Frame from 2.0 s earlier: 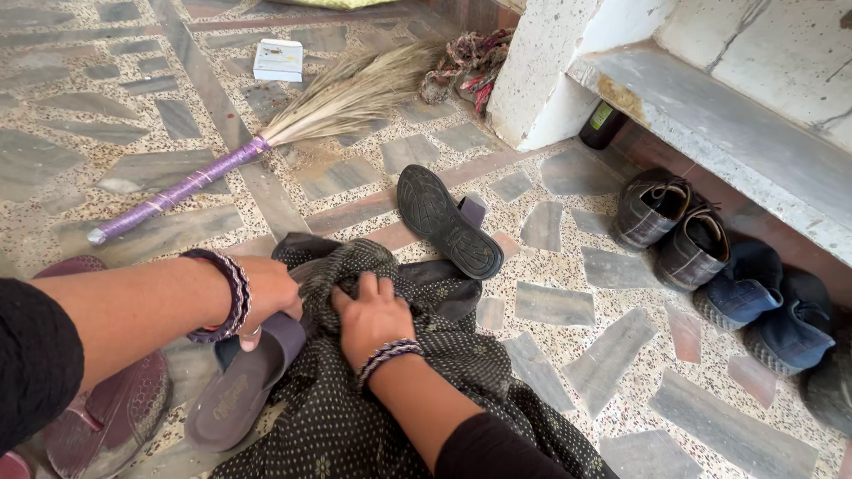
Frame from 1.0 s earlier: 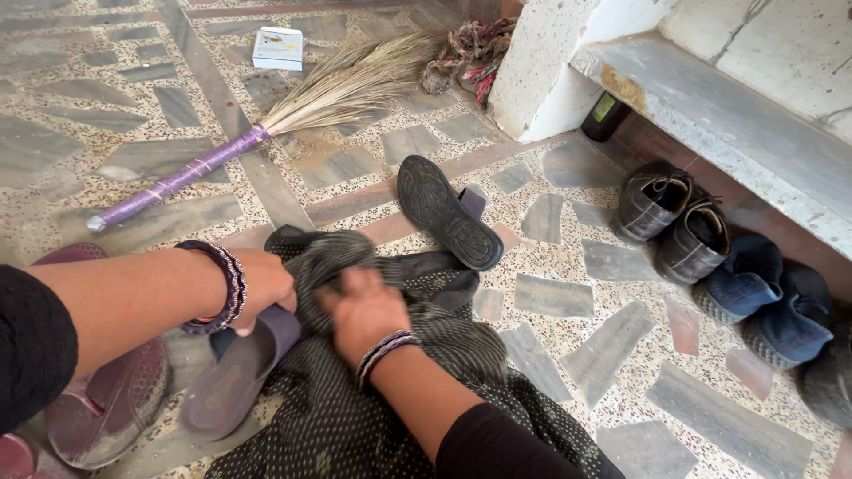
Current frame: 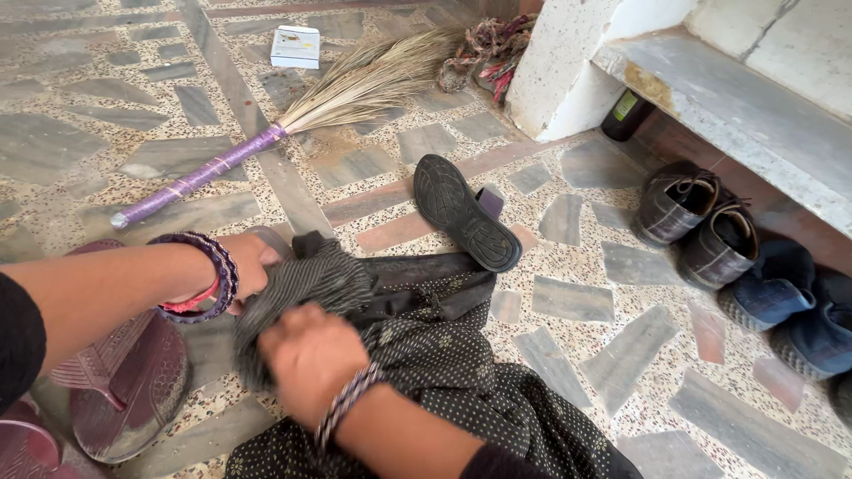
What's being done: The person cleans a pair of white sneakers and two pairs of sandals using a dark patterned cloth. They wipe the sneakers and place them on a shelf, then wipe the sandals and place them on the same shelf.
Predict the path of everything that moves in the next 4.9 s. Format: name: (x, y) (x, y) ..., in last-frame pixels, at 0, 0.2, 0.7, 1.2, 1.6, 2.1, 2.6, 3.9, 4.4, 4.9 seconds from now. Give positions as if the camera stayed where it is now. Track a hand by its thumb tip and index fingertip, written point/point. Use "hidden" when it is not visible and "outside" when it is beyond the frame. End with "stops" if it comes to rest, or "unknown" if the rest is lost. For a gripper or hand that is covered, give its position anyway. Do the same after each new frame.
dark dotted cloth: (406, 359) (410, 361) (392, 370) (395, 366) (399, 368) (392, 367) (390, 371) (405, 408) (411, 423) (416, 396)
purple toe-loop sandal: (264, 273) (268, 270) (265, 283) (268, 272) (272, 268) (268, 263) (273, 268) (276, 313) (301, 268) (284, 341)
left hand: (256, 282)/(288, 271) (275, 297)/(287, 266) (282, 286)/(288, 275) (287, 283)/(294, 273) (287, 289)/(295, 280) (286, 279)/(300, 277) (288, 286)/(296, 281) (267, 305)/(297, 279) (274, 286)/(310, 247) (287, 310)/(327, 312)
right hand: (284, 366)/(281, 347) (284, 350)/(288, 346) (295, 401)/(299, 390) (290, 376)/(296, 366) (277, 346)/(279, 345) (277, 332)/(278, 328) (280, 339)/(281, 333) (363, 346)/(337, 321) (374, 311)/(364, 272) (363, 308)/(364, 256)

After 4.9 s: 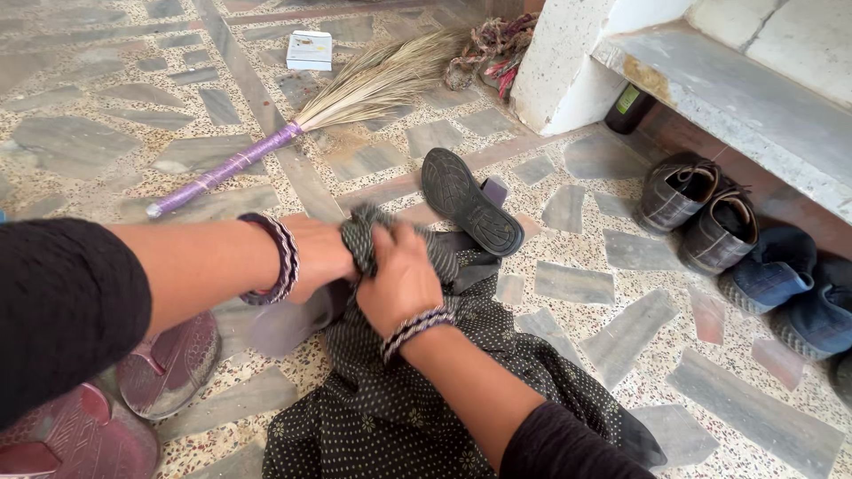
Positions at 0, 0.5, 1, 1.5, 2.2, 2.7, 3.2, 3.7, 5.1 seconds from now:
purple toe-loop sandal: (306, 309) (295, 316) (287, 326) (296, 314) (290, 319) (300, 313) (286, 321) (319, 263) (319, 274)
left hand: (309, 280)/(344, 284) (328, 283)/(327, 262) (320, 330)/(308, 282) (340, 312)/(323, 285) (336, 289)/(336, 283) (340, 307)/(331, 293) (322, 293)/(329, 293) (329, 265)/(346, 220) (329, 271)/(324, 259)
right hand: (377, 279)/(378, 232) (392, 277)/(395, 235) (387, 289)/(375, 244) (423, 281)/(419, 245) (391, 287)/(371, 262) (421, 277)/(418, 255) (393, 286)/(380, 248) (381, 275)/(378, 246) (356, 314)/(353, 295)

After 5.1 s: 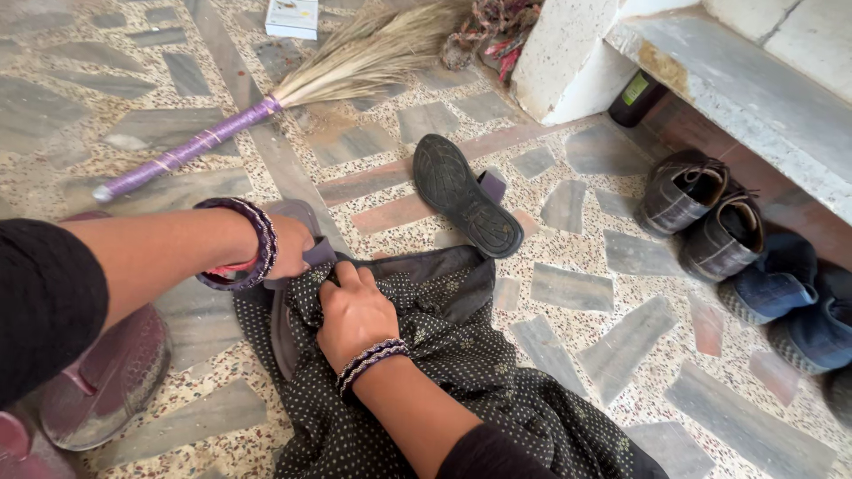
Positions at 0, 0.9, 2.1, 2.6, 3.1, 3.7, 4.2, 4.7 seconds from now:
dark dotted cloth: (419, 366) (407, 363) (424, 368) (412, 388) (394, 378) (382, 383) (392, 386) (381, 380)
purple toe-loop sandal: (293, 273) (295, 275) (300, 267) (294, 230) (269, 279) (250, 312) (242, 338) (245, 301)
left hand: (304, 270)/(299, 256) (293, 265)/(296, 258) (293, 265)/(307, 254) (295, 241)/(311, 228) (262, 253)/(264, 243) (261, 289)/(271, 282) (263, 304)/(272, 298) (259, 280)/(274, 275)
right hand: (333, 325)/(330, 302) (338, 330)/(331, 306) (340, 332)/(328, 309) (354, 321)/(345, 273) (377, 292)/(369, 214) (349, 304)/(326, 251) (390, 274)/(372, 229) (394, 286)/(392, 242)

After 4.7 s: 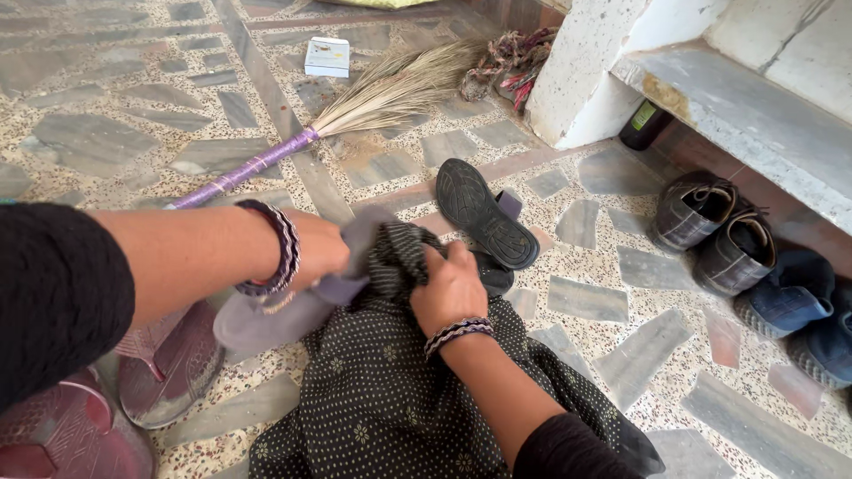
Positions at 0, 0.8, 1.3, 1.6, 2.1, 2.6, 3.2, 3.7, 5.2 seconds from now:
dark dotted cloth: (413, 373) (439, 358) (475, 349) (502, 358) (459, 339) (461, 370) (430, 372) (438, 374) (423, 372)
purple toe-loop sandal: (486, 213) (486, 213) (501, 206) (499, 212) (494, 190) (397, 291) (373, 289) (352, 312) (344, 302)
left hand: (310, 279)/(322, 276) (397, 236)/(405, 232) (516, 256)/(539, 220) (533, 252)/(552, 232) (493, 225)/(506, 206) (377, 368)/(389, 310) (351, 280)/(378, 251) (326, 273)/(340, 267) (339, 256)/(342, 267)
right hand: (425, 289)/(424, 250) (436, 274)/(442, 242) (510, 297)/(528, 282) (510, 309)/(529, 290) (515, 307)/(531, 288) (470, 281)/(481, 236) (405, 301)/(418, 267) (395, 337)/(376, 303) (409, 282)/(401, 263)

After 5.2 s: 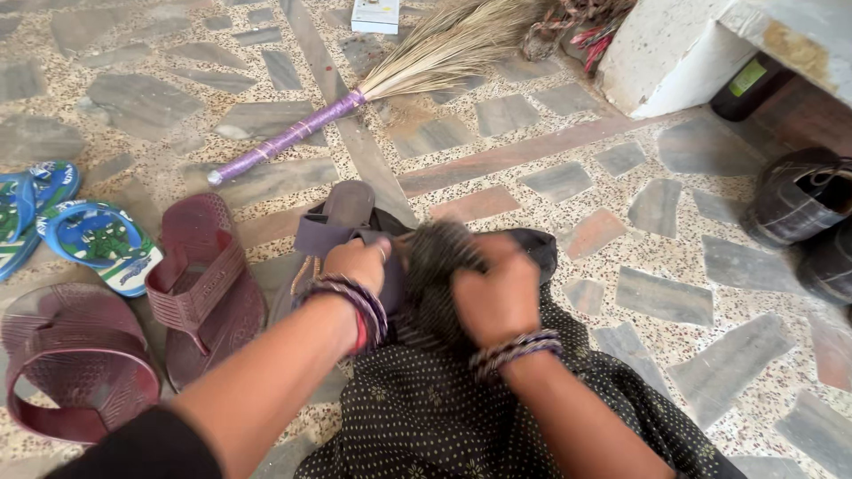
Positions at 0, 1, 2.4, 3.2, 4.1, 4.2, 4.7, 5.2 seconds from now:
dark dotted cloth: (479, 373) (435, 373) (471, 407) (447, 411) (402, 426) (402, 433) (439, 394) (469, 375)
purple toe-loop sandal: (393, 286) (363, 315) (367, 289) (340, 309) (325, 272) (323, 310) (365, 314) (356, 315)
left hand: (388, 238)/(392, 249) (347, 280)/(369, 290) (344, 270)/(358, 277) (357, 369)/(362, 349) (338, 296)/(340, 304) (337, 311)/(342, 311) (348, 281)/(352, 295) (345, 268)/(351, 292)
right hand: (466, 272)/(458, 250) (404, 294)/(401, 254) (367, 417)/(338, 372) (389, 369)/(359, 322) (378, 347)/(371, 296) (361, 350)/(348, 292) (414, 287)/(422, 232) (420, 333)/(408, 299)

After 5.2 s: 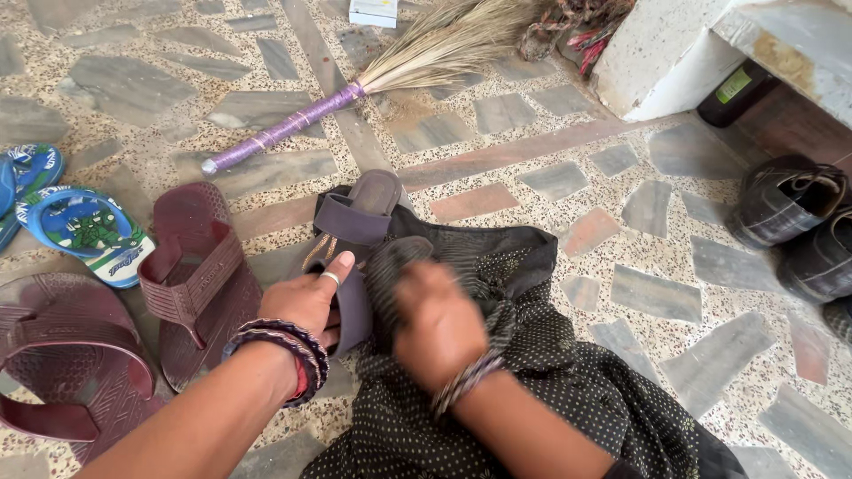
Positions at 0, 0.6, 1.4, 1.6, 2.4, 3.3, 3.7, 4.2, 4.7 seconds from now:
purple toe-loop sandal: (347, 233) (347, 233) (347, 233) (347, 233) (347, 233) (202, 231) (223, 200) (211, 179) (218, 286)
purple toe-loop sandal: (357, 303) (362, 304) (335, 315) (311, 336) (332, 370) (302, 234) (330, 199) (331, 180) (305, 278)
left hand: (346, 256)/(351, 281) (350, 272)/(347, 285) (298, 254)/(299, 233) (289, 273)/(311, 251) (292, 247)/(342, 184) (226, 178)/(214, 203) (247, 233)/(241, 242) (213, 228)/(221, 226) (240, 274)/(245, 271)
right hand: (421, 322)/(410, 288) (447, 296)/(439, 278) (387, 277)/(402, 243) (321, 317)/(361, 266) (355, 357)/(344, 295) (285, 295)/(267, 210) (318, 269)/(282, 193) (320, 270)/(276, 196) (310, 268)/(290, 230)

